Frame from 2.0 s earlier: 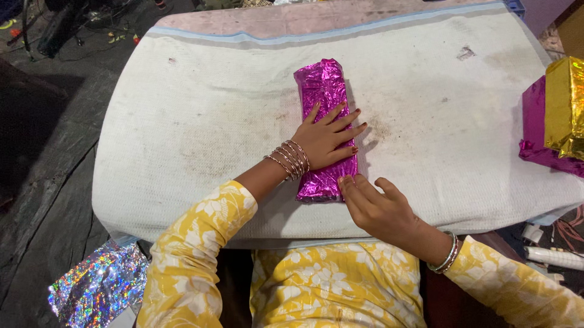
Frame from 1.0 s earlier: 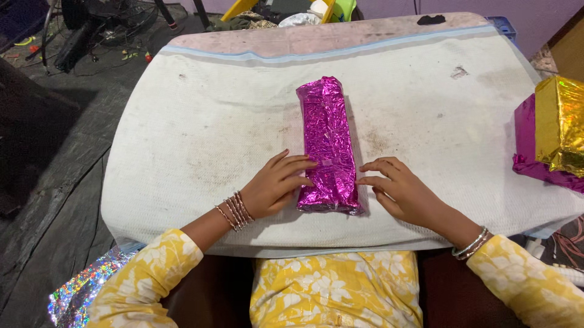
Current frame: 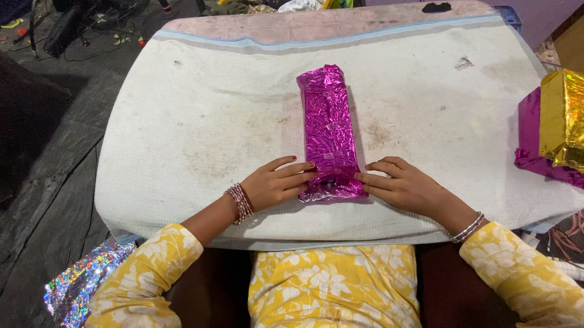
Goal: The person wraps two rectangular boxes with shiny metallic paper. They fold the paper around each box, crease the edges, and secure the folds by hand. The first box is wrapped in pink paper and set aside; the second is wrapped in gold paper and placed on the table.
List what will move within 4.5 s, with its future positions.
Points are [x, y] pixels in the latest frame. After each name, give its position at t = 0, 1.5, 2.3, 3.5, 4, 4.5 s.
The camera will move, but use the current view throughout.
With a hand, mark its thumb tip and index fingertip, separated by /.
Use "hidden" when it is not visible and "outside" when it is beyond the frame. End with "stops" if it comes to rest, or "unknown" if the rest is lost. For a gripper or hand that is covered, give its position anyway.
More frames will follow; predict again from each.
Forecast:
left hand: [296, 191]/[304, 187] [296, 191]/[304, 187] [345, 195]/[337, 191] [334, 193]/[333, 188] [334, 176]/[331, 173] [331, 173]/[331, 168]
right hand: [378, 194]/[364, 187] [350, 196]/[346, 187] [348, 198]/[345, 188] [353, 193]/[348, 184] [350, 190]/[347, 179] [353, 184]/[346, 167]

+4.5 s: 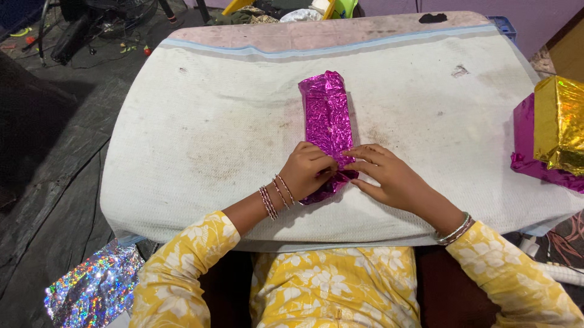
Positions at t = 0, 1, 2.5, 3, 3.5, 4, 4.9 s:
left hand: [332, 174]/[332, 169] [304, 187]/[310, 185] [327, 173]/[325, 162] stops
right hand: [353, 185]/[347, 168] [338, 175]/[340, 160] [346, 202]/[338, 194] [344, 198]/[338, 189] [342, 205]/[336, 197] [344, 201]/[335, 189] [339, 175]/[345, 167]

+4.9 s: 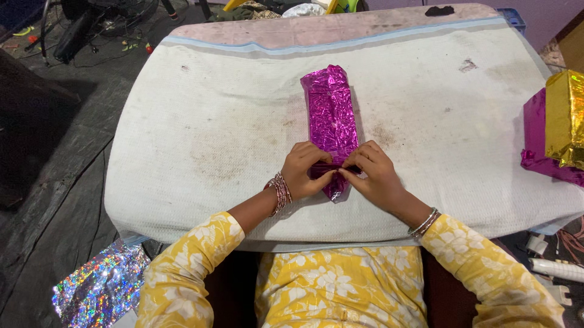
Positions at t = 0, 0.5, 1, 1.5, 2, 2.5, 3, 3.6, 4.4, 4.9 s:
left hand: [330, 172]/[328, 161] [331, 168]/[327, 158] [330, 168]/[328, 158] [337, 175]/[330, 159] [333, 169]/[330, 159] [331, 165]/[329, 157] [334, 164]/[345, 139] [332, 161]/[344, 144] stops
right hand: [341, 173]/[347, 165] [340, 205]/[334, 191] [339, 174]/[338, 166] [341, 170]/[341, 163] [342, 168]/[341, 163] [346, 180]/[340, 149] [347, 167]/[346, 153] [443, 185]/[437, 169] [513, 273]/[505, 263] [512, 270]/[516, 267]

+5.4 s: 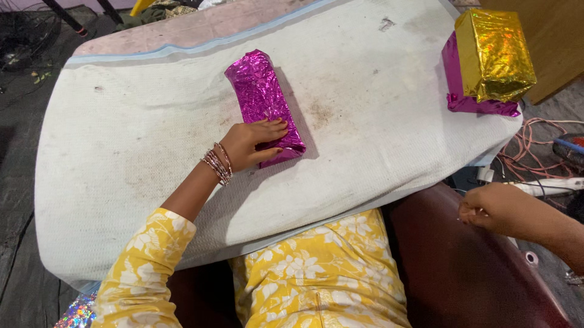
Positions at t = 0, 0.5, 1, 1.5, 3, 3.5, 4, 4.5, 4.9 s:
small piece of clear tape: [460, 220] [460, 220] [422, 188] [297, 152] [287, 153] [288, 150] [287, 149] hidden hidden
left hand: [278, 153]/[286, 131] [279, 152]/[287, 131] [280, 153]/[288, 131] [283, 155]/[291, 132] [284, 156]/[292, 135] [284, 156]/[291, 134] [283, 157]/[291, 135] [284, 152]/[291, 133] [250, 151]/[257, 118]
right hand: [464, 219]/[466, 216] [461, 218]/[465, 215] [427, 191]/[423, 188] [298, 153]/[301, 148] [292, 157]/[292, 149] [291, 152]/[292, 144] [292, 155]/[289, 148] [290, 153]/[289, 146] [280, 164]/[284, 145]

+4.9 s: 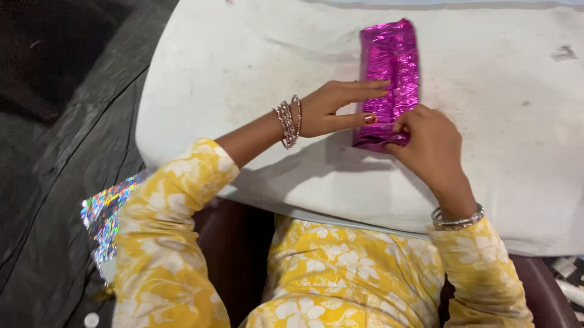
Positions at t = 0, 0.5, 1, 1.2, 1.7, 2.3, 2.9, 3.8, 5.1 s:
long box wrapped in pink metallic paper: [388, 87] [420, 73] [397, 85] [395, 85] [406, 86] [399, 86] [420, 100] [428, 98] [432, 97]
left hand: [372, 122]/[392, 90] [224, 182]/[212, 175] [228, 197]/[221, 197] [225, 198]/[218, 201] [224, 204]/[215, 205] [217, 206]/[215, 206] [231, 206]/[233, 195] [366, 158]/[358, 150] [385, 144]/[390, 140]
right hand: [384, 147]/[398, 129] [379, 145]/[389, 148] [362, 147]/[417, 114] [363, 139]/[414, 108] [487, 141]/[544, 130] [381, 109]/[390, 33] [433, 106]/[373, 91] [438, 168]/[440, 141] [447, 158]/[442, 146]

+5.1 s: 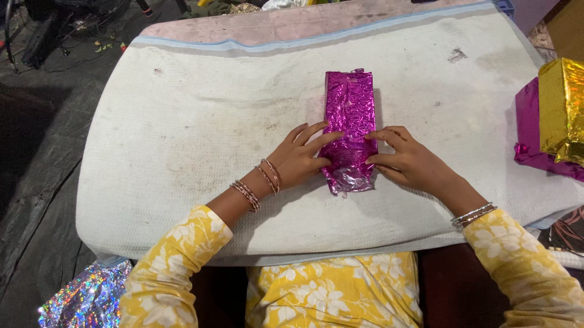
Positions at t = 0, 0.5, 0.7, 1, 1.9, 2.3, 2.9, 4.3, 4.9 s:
left hand: [323, 170]/[326, 166] [341, 157]/[347, 146] [340, 157]/[347, 149] [339, 165]/[350, 157] [340, 168]/[348, 158] [345, 154]/[353, 145] [349, 159]/[353, 145] [346, 154]/[350, 139] [347, 154]/[351, 139]
right hand: [375, 172]/[368, 162] [375, 172]/[368, 163] [376, 175]/[369, 167] [378, 170]/[372, 164] [371, 170]/[366, 160] [364, 165]/[363, 155] [359, 158]/[362, 151] [359, 191]/[354, 184] [356, 191]/[351, 185]

